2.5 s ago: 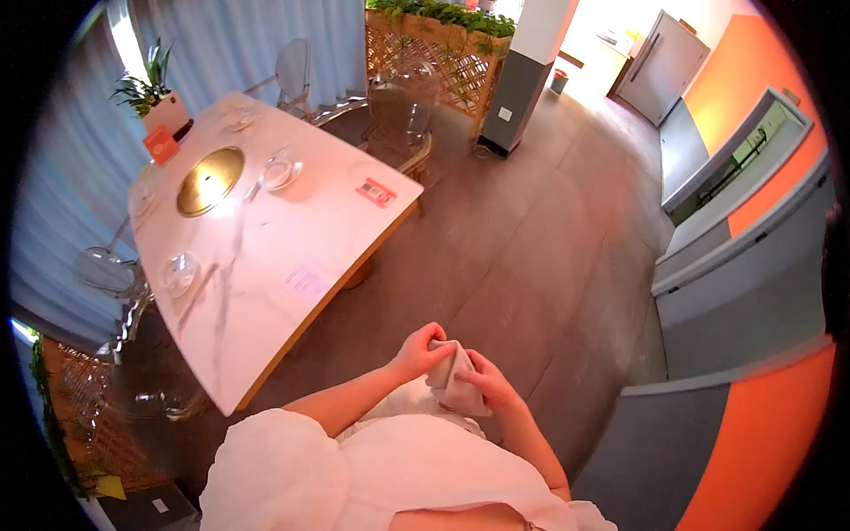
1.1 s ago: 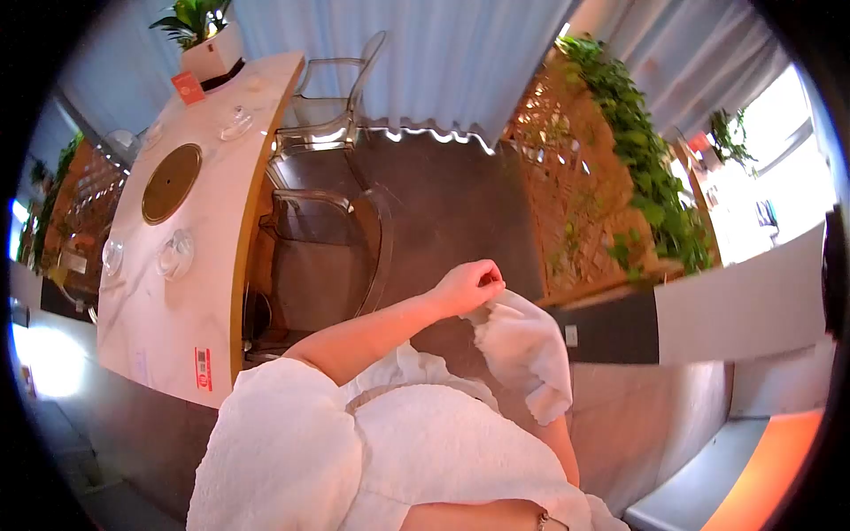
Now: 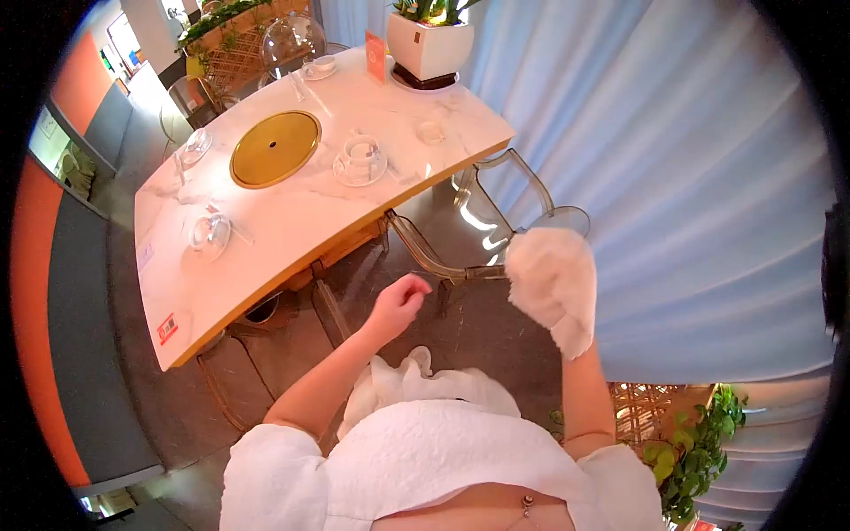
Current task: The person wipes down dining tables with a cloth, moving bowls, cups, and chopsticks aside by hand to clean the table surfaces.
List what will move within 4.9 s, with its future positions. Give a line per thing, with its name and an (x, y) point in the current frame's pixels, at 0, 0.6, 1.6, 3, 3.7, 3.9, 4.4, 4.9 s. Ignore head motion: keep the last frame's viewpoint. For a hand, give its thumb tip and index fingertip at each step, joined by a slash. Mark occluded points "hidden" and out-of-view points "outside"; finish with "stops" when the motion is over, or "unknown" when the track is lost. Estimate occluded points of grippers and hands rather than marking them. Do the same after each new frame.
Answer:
light grey cleaning cloth: (552, 281) (505, 136) (465, 104) (482, 108) (511, 122) (473, 135) (411, 127) (392, 111)
small clear cup: (430, 133) (430, 133) (404, 113) (404, 124) (444, 127) stops
left hand: (422, 296)/(427, 292) (439, 152)/(432, 140) (410, 118)/(408, 96) (412, 127)/(406, 106) (448, 133)/(444, 111) (454, 132)/(448, 111) (351, 134)/(348, 131) (369, 132)/(363, 132)
right hand: (552, 287)/(546, 276) (494, 125)/(498, 120) (463, 98)/(467, 90) (469, 100)/(479, 95) (498, 129)/(506, 121) (458, 152)/(466, 139) (395, 137)/(393, 125) (379, 121)/(377, 111)

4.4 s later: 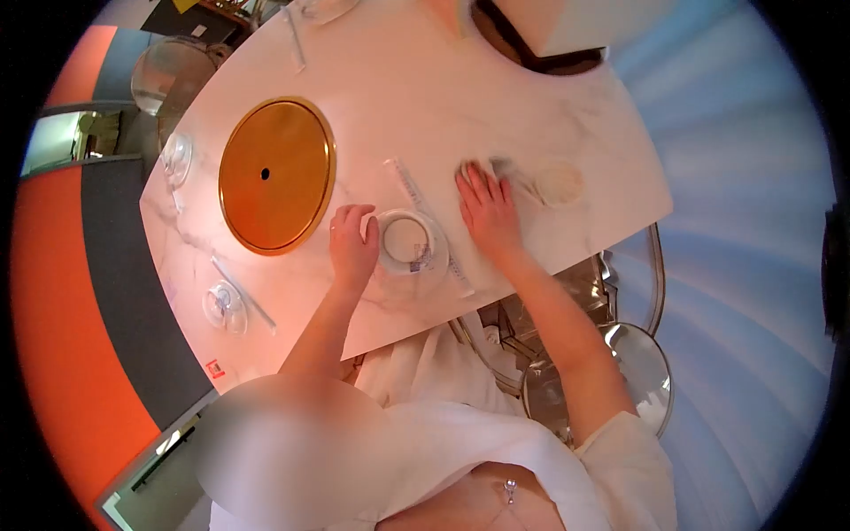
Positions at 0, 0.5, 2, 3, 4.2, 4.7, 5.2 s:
light grey cleaning cloth: (497, 186) (469, 131) (405, 157) (457, 210) (414, 305) (388, 297) (388, 297)
plastic-wrapped white bowl and plate set: (406, 243) (406, 243) (349, 295) (327, 289) (386, 237) (394, 232) (391, 232)
wrapped chopsticks: (429, 226) (439, 228) (342, 359) (357, 357) (390, 323) (446, 330) (489, 216)
left hand: (378, 217)/(371, 207) (419, 168)/(408, 163) (309, 310)/(317, 306) (295, 314)/(308, 313) (351, 247)/(360, 255) (361, 248)/(369, 247) (369, 353)/(367, 343)
right hand: (465, 203)/(463, 176) (439, 151)/(435, 127) (368, 186)/(359, 164) (437, 243)/(437, 217) (392, 340)/(383, 321) (449, 363)/(453, 346) (402, 314)/(389, 294)

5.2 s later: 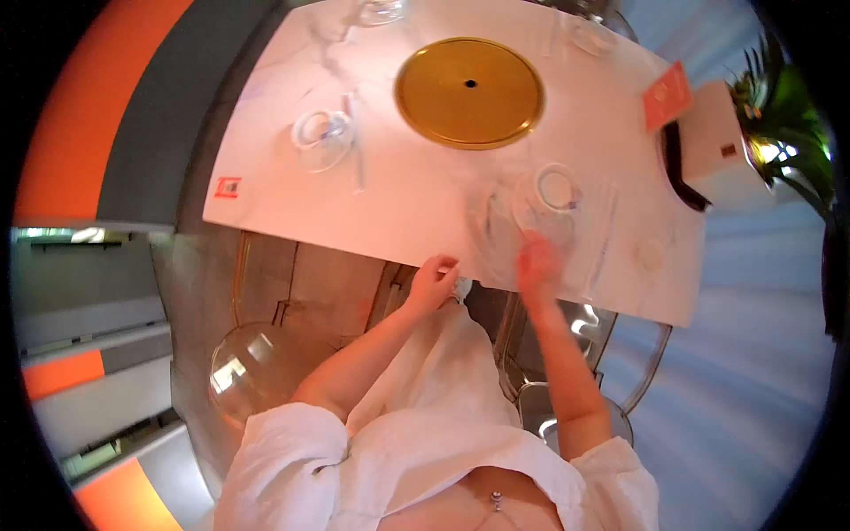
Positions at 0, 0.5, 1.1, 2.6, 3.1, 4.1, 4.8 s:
light grey cleaning cloth: (498, 232) (459, 174) (408, 155) (475, 233) (546, 305) (573, 294) (217, 457)
left hand: (455, 271)/(453, 263) (364, 187)/(352, 183) (310, 168)/(308, 176) (317, 208)/(306, 212) (348, 270)/(339, 259) (359, 398)/(358, 390) (261, 514)/(261, 509)
right hand: (519, 256)/(528, 232) (428, 184)/(438, 161) (394, 167)/(393, 146) (455, 243)/(461, 219) (548, 306)/(553, 293) (562, 285)/(574, 275) (202, 472)/(190, 465)

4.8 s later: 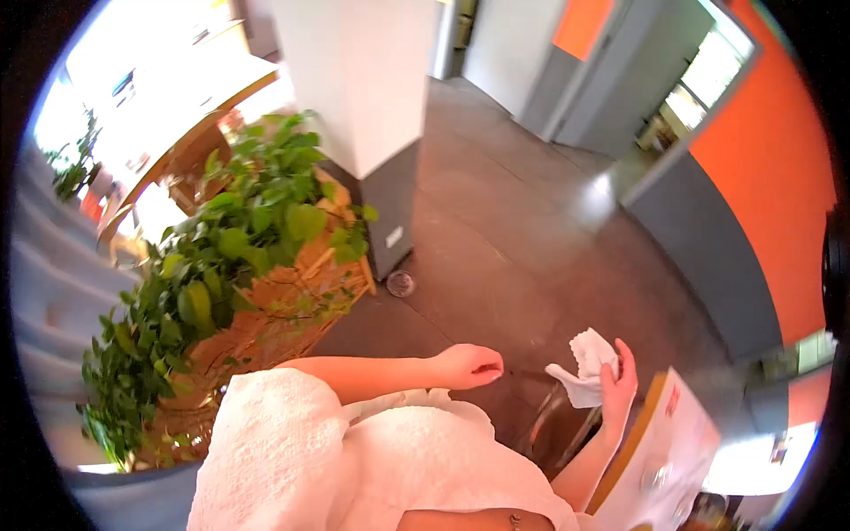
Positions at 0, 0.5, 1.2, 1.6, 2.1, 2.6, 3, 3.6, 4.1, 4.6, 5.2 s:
light grey cleaning cloth: (586, 368) (499, 252) (516, 128) (495, 68) (410, 20) (338, 15) (268, 38) (224, 80) (229, 73) (258, 67) (244, 73)
left hand: (494, 380)/(495, 376) (468, 273)/(460, 257) (510, 115)/(505, 117) (478, 63)/(477, 61) (394, 28)/(390, 28) (321, 31)/(320, 34) (289, 59)/(288, 62) (237, 75)/(239, 76) (237, 90)/(240, 90) stops
right hand: (607, 366)/(618, 343) (515, 239)/(503, 221) (535, 132)/(528, 133) (509, 66)/(507, 68) (409, 16)/(403, 15) (334, 9)/(329, 12) (262, 39)/(257, 39) (215, 86)/(210, 86) (220, 79)/(217, 75) (258, 71)/(249, 72) (240, 78)/(233, 78)

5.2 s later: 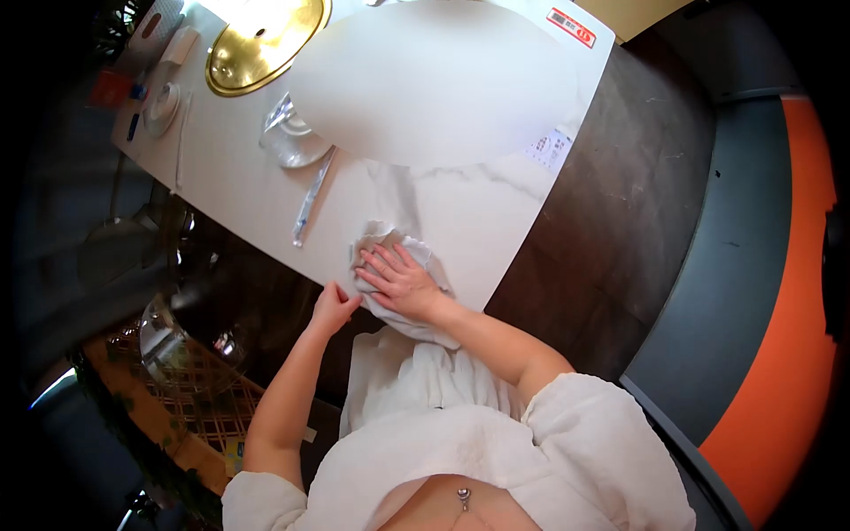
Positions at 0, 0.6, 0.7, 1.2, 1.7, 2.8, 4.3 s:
light grey cleaning cloth: (401, 279) (526, 136) (522, 157) (435, 315) (401, 162) (338, 49) (304, 222)
plastic-wrapped white bowl and plate set: (292, 131) (292, 131) (292, 131) (292, 131) (292, 131) (297, 121) (204, 267)
wrapped chopsticks: (315, 195) (315, 195) (315, 195) (315, 195) (315, 195) (245, 121) (165, 273)
left hand: (360, 297)/(340, 300) (363, 302)/(341, 297) (363, 301)/(341, 296) (360, 323)/(346, 308) (303, 272)/(291, 260) (269, 131)/(272, 144) (166, 292)/(189, 281)
right hand: (383, 275)/(372, 249) (542, 119)/(567, 116) (529, 151)/(555, 141) (415, 318)/(431, 298) (375, 156)/(381, 129) (309, 60)/(309, 41) (292, 239)/(283, 212)

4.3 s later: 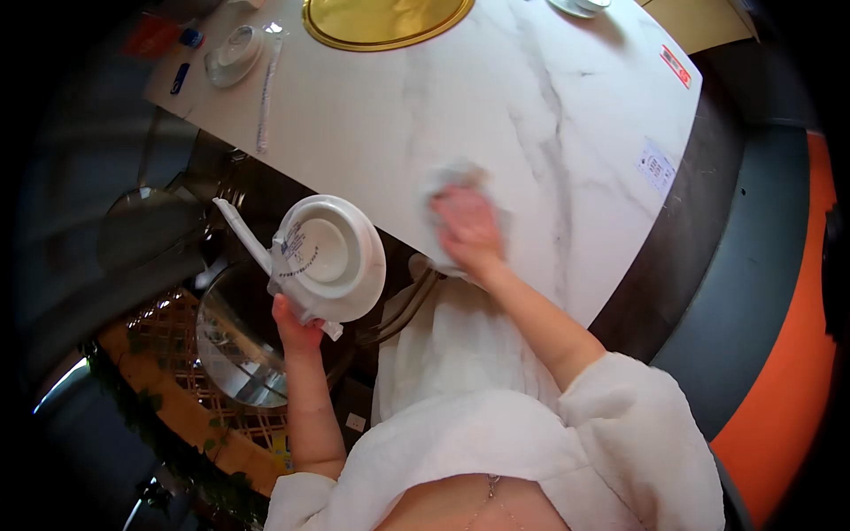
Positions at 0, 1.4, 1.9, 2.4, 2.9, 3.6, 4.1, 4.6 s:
light grey cleaning cloth: (465, 215) (465, 168) (585, 290) (554, 186) (489, 225) (380, 203) (342, 165) (369, 182)
plastic-wrapped white bowl and plate set: (328, 258) (384, 170) (442, 122) stops
wrapped chopsticks: (272, 265) (324, 179) (388, 122) (398, 155) (382, 99) (523, 159) stops
left hand: (270, 291)/(296, 273) (335, 185)/(345, 181) (415, 120)/(412, 121) (420, 120)/(410, 126) (417, 134)/(391, 131) (446, 213)/(435, 182) (313, 421)/(306, 414) (265, 456)/(263, 453)
right hand: (445, 231)/(440, 201) (439, 170)/(443, 146) (584, 281)/(605, 266) (523, 173)/(539, 147) (454, 249)/(451, 219) (388, 233)/(373, 208) (322, 169)/(329, 138) (344, 180)/(362, 149)

